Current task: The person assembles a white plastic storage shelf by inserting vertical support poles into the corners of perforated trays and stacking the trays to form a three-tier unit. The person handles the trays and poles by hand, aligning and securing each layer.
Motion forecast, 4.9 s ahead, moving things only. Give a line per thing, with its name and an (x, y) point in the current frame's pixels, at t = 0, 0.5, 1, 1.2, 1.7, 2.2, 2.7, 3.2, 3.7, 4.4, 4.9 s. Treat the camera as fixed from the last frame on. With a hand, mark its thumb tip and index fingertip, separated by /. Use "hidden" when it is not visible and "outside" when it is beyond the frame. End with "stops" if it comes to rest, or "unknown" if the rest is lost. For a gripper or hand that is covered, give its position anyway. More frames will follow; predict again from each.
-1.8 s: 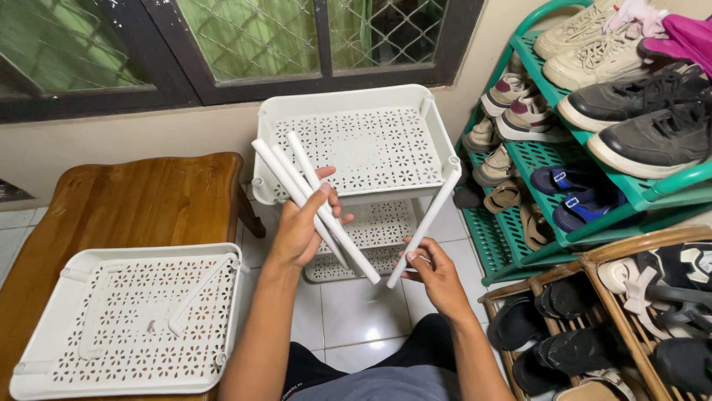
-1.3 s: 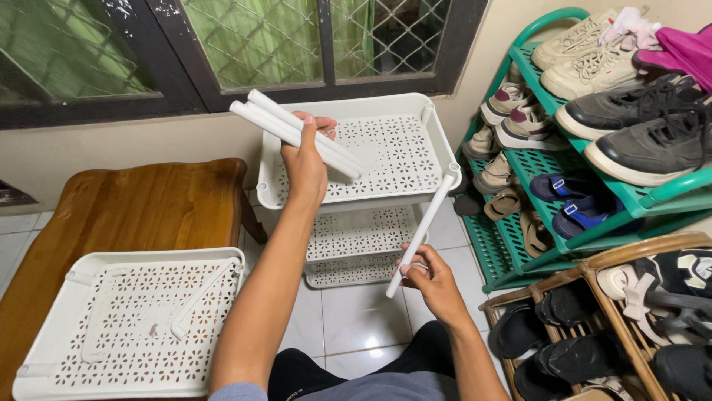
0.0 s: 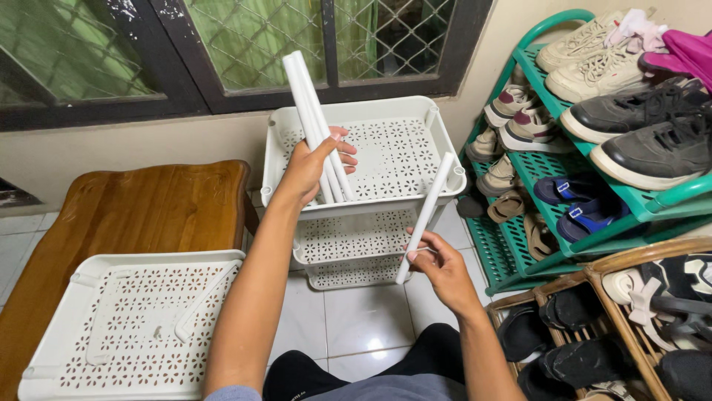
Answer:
white plastic pole: (425, 218) (491, 99) (497, 93) (500, 95) (492, 102) stops
white plastic pole: (324, 125) (339, 134) (356, 133) (356, 131) (355, 133) (354, 133) (353, 132) (353, 133) (350, 132) (391, 119) (409, 114)
white plastic pole: (309, 129) (325, 134) (342, 133) (342, 133) (340, 133) (340, 134) (339, 133) (340, 133) (336, 135) stops
white plastic pole: (316, 128) (331, 135) (348, 134) (348, 133) (348, 134) (346, 134) (345, 133) (347, 134) (343, 134) (335, 136) (337, 132)
left hand: (336, 136)/(346, 137) (351, 150)/(361, 148) (367, 149)/(374, 147) (366, 150)/(374, 147) (366, 150)/(374, 147) (365, 150)/(373, 148) (365, 151)/(373, 149) (366, 150)/(373, 148) (362, 146)/(371, 141) (351, 143)/(361, 135) (354, 144)/(364, 143)
right hand: (413, 254)/(410, 232) (458, 150)/(455, 131) (469, 140)/(466, 119) (473, 141)/(469, 123) (469, 149)/(466, 129) (469, 148)/(466, 132) (467, 151)/(463, 137) (479, 153)/(495, 132) (373, 187)/(376, 174) (383, 163)/(378, 155) (398, 155)/(387, 139)

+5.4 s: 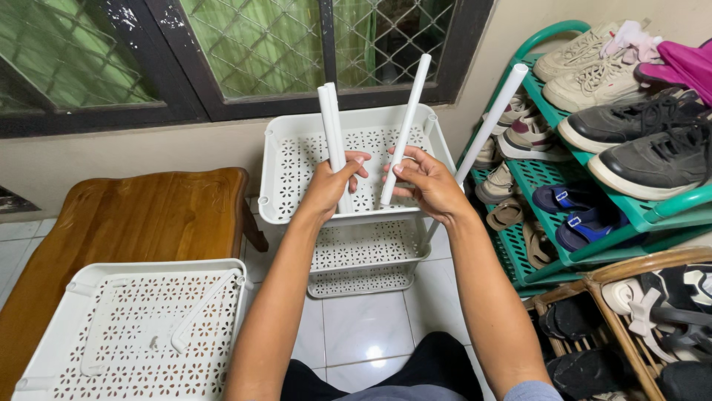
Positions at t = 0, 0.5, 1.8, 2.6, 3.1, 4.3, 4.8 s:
white plastic pole: (406, 129) (410, 128) (489, 71) (461, 56) (458, 52) (449, 61) (449, 61)
white plastic pole: (334, 148) (332, 148) (317, 153) stops
white plastic pole: (339, 146) (339, 146) (322, 153) stops
left hand: (359, 161)/(368, 160) (358, 162)/(368, 162) (337, 164)/(351, 163) (338, 165)/(351, 165) (340, 164)/(352, 166) (338, 174)/(348, 166) (337, 170)/(347, 164)
right hand: (398, 166)/(391, 152) (396, 167)/(390, 150) (454, 97)/(459, 90) (443, 99)/(449, 84) (442, 99)/(447, 83) (390, 160)/(386, 151) (389, 162)/(384, 154)

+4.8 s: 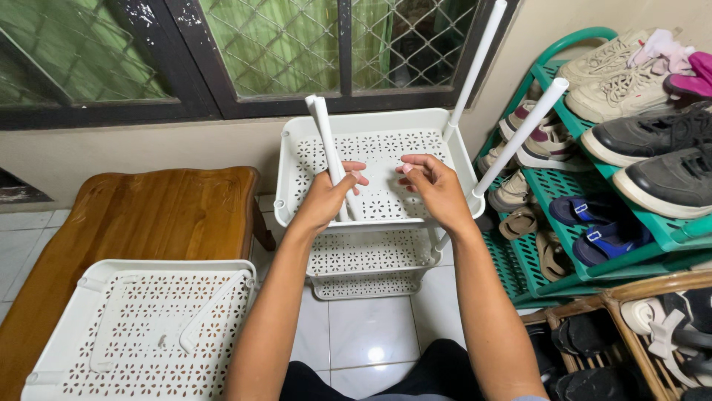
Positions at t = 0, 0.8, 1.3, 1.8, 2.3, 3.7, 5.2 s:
white plastic pole: (332, 158) (332, 146) (348, 145) (342, 135) (336, 127) (255, 150) (255, 149)
white plastic pole: (337, 158) (392, 113) (394, 118) (392, 121) (391, 125) (391, 127) (388, 132)
left hand: (355, 174)/(365, 169) (333, 147)/(341, 151) (346, 158)/(362, 141) (343, 156)/(351, 136) (344, 161)/(349, 144) (272, 184)/(278, 169) (360, 173)/(359, 167)
right hand: (409, 169)/(403, 160) (393, 162)/(380, 162) (395, 164)/(382, 155) (392, 169)/(381, 160) (392, 170)/(380, 162) (392, 171)/(380, 165) (387, 179)/(380, 171)

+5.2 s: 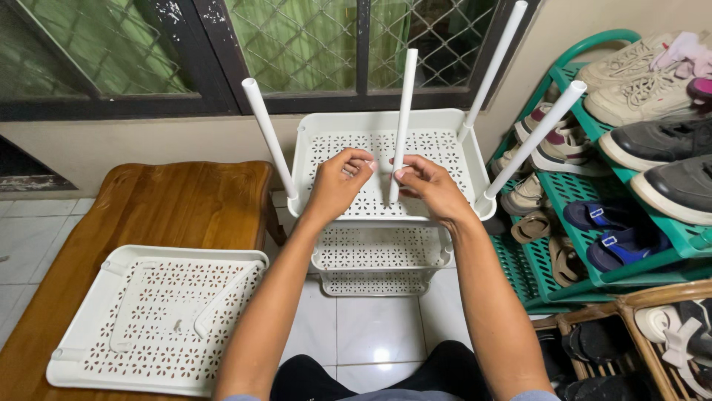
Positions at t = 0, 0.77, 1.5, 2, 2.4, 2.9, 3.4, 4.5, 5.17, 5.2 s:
white plastic pole: (403, 126) (383, 123) (387, 125) (375, 115) (377, 115) (374, 117) (306, 14) (271, 66) (284, 65) (285, 66)
left hand: (374, 165)/(372, 159) (385, 154)/(389, 144) (380, 150)/(389, 144) (387, 158)/(386, 141) (381, 155)/(386, 138) (379, 155)/(382, 137) (308, 21)/outside (289, 103)/(288, 89) (298, 108)/(296, 92) (298, 108)/(296, 93)
right hand: (400, 173)/(393, 165) (395, 183)/(388, 170) (392, 191)/(380, 181) (388, 190)/(390, 179) (394, 189)/(387, 183) (389, 186)/(381, 180) stops

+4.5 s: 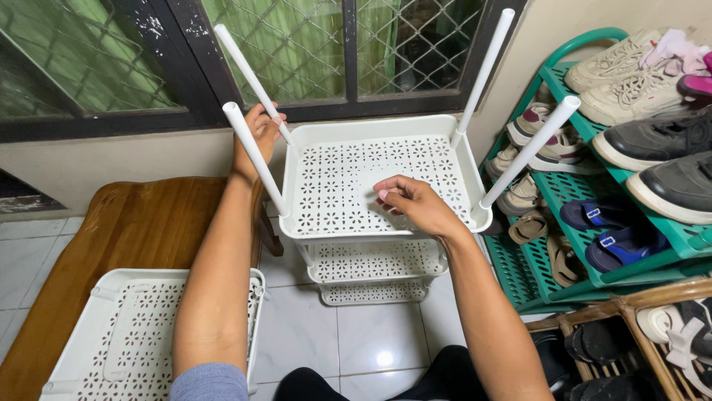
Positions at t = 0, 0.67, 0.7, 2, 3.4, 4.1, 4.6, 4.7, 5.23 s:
white plastic pole: (255, 85) (269, 83) (270, 85) stops
left hand: (276, 120)/(275, 105) (286, 124)/(283, 108) (286, 125)/(283, 108) (363, 240)/(364, 225) (428, 168)/(419, 148) (428, 167)/(417, 146) (417, 155)/(407, 134) (389, 162)/(381, 143) (297, 198)/(294, 177)
right hand: (383, 196)/(376, 191) (383, 197)/(376, 192) (383, 197)/(376, 192) (479, 201)/(473, 183) (472, 125)/(447, 135) (466, 132)/(456, 144) (526, 152)/(508, 144) (537, 169)/(520, 159) (431, 190)/(441, 163)

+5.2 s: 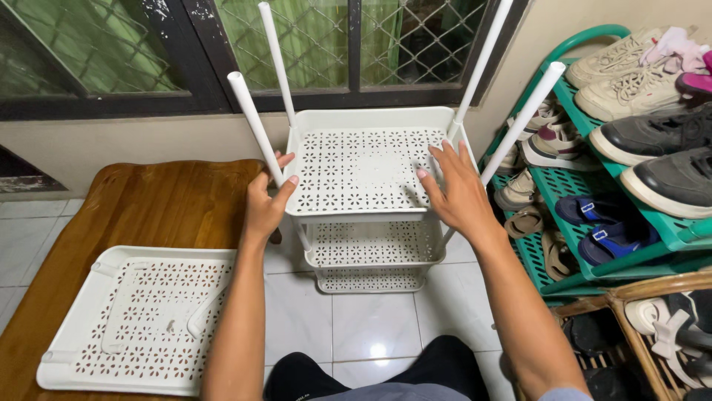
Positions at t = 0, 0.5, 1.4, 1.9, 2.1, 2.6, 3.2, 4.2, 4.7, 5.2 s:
white perforated plastic tray: (156, 320) (156, 320) (156, 320) (156, 320) (156, 320) (156, 320) (156, 320) (185, 318) (199, 306) (197, 290)
white plastic handle: (208, 302) (208, 302) (208, 302) (208, 302) (208, 302) (198, 309) (186, 318) (161, 287) (149, 301) (137, 292)
left hand: (295, 182)/(292, 162) (296, 186)/(305, 171) (298, 189)/(285, 170) (293, 188)/(292, 174) (303, 194)/(292, 173) (218, 271)/(208, 258) (180, 354)/(161, 336) (150, 320)/(141, 319) (152, 329)/(120, 330) (150, 319)/(125, 319)
right hand: (423, 177)/(434, 152) (415, 172)/(434, 143) (418, 175)/(420, 150) (393, 193)/(396, 170) (395, 188)/(401, 169) (298, 242)/(296, 229) (213, 304)/(206, 289) (256, 292)/(271, 271) (270, 268)/(274, 250) (260, 250)/(258, 244)

